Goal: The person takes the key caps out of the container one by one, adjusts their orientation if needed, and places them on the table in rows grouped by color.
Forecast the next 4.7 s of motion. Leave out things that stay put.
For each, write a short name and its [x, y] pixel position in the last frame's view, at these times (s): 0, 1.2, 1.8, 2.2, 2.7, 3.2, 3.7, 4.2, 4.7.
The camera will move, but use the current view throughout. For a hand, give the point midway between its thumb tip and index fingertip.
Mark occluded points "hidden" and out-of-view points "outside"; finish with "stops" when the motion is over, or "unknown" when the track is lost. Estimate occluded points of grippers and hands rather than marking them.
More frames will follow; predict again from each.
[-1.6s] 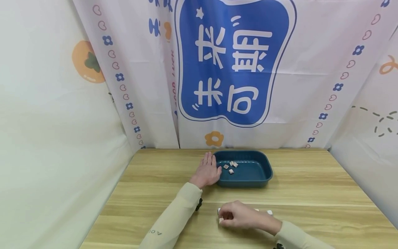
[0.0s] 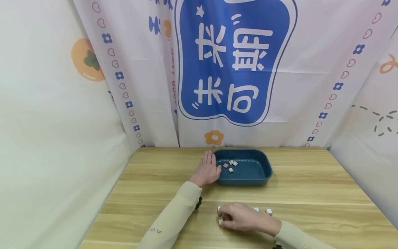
right hand: [214, 221] [221, 186] [223, 175] [224, 172] [224, 169] [224, 164] [225, 166] [224, 168] [224, 169]

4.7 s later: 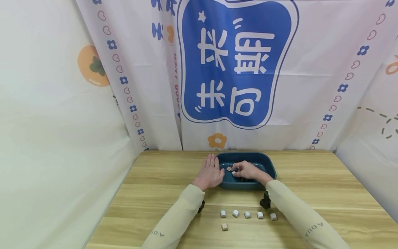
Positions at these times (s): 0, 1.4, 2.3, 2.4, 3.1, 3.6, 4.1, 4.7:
pale pink keycap: [234, 173] [238, 169] [240, 179] [240, 182] [238, 199] [237, 209] [236, 223] [236, 227]
right hand: [227, 172] [231, 169] [233, 180] [233, 182] [231, 200] [231, 211] [229, 225] [229, 228]

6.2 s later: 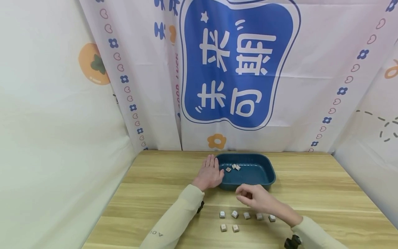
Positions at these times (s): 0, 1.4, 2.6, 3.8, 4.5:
right hand: [230, 196] [233, 168] stops

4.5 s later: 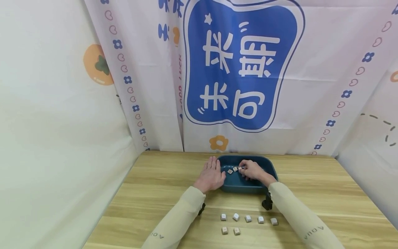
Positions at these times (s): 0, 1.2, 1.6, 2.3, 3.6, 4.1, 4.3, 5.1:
pale pink keycap: [240, 168] [241, 170] [242, 172] [246, 177] [251, 208] [250, 219] [250, 223] [249, 233]
right hand: [234, 169] [235, 172] [235, 173] [238, 177] [244, 209] [244, 221] [243, 225] [242, 235]

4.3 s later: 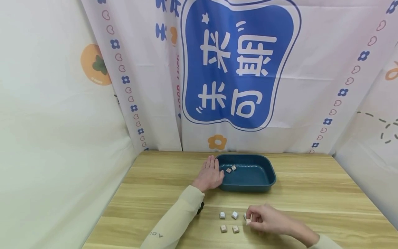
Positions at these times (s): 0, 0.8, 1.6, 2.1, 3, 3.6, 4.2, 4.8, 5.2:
pale pink keycap: [248, 221] [248, 231] stops
right hand: [242, 223] [241, 233] [242, 231] [242, 225] [240, 189] [238, 180] [235, 172] [231, 169] [230, 167]

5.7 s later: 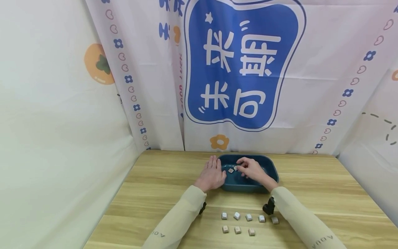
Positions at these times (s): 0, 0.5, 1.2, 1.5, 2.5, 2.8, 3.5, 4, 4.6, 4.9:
pale pink keycap: [236, 168] [236, 168] [236, 168] [236, 168] [236, 168] [237, 167] [241, 168] [243, 168] [246, 170] [248, 172]
right hand: [231, 165] [232, 163] [230, 164] [230, 165] [229, 168] [230, 168] [234, 168] [235, 168] [238, 171] [241, 173]

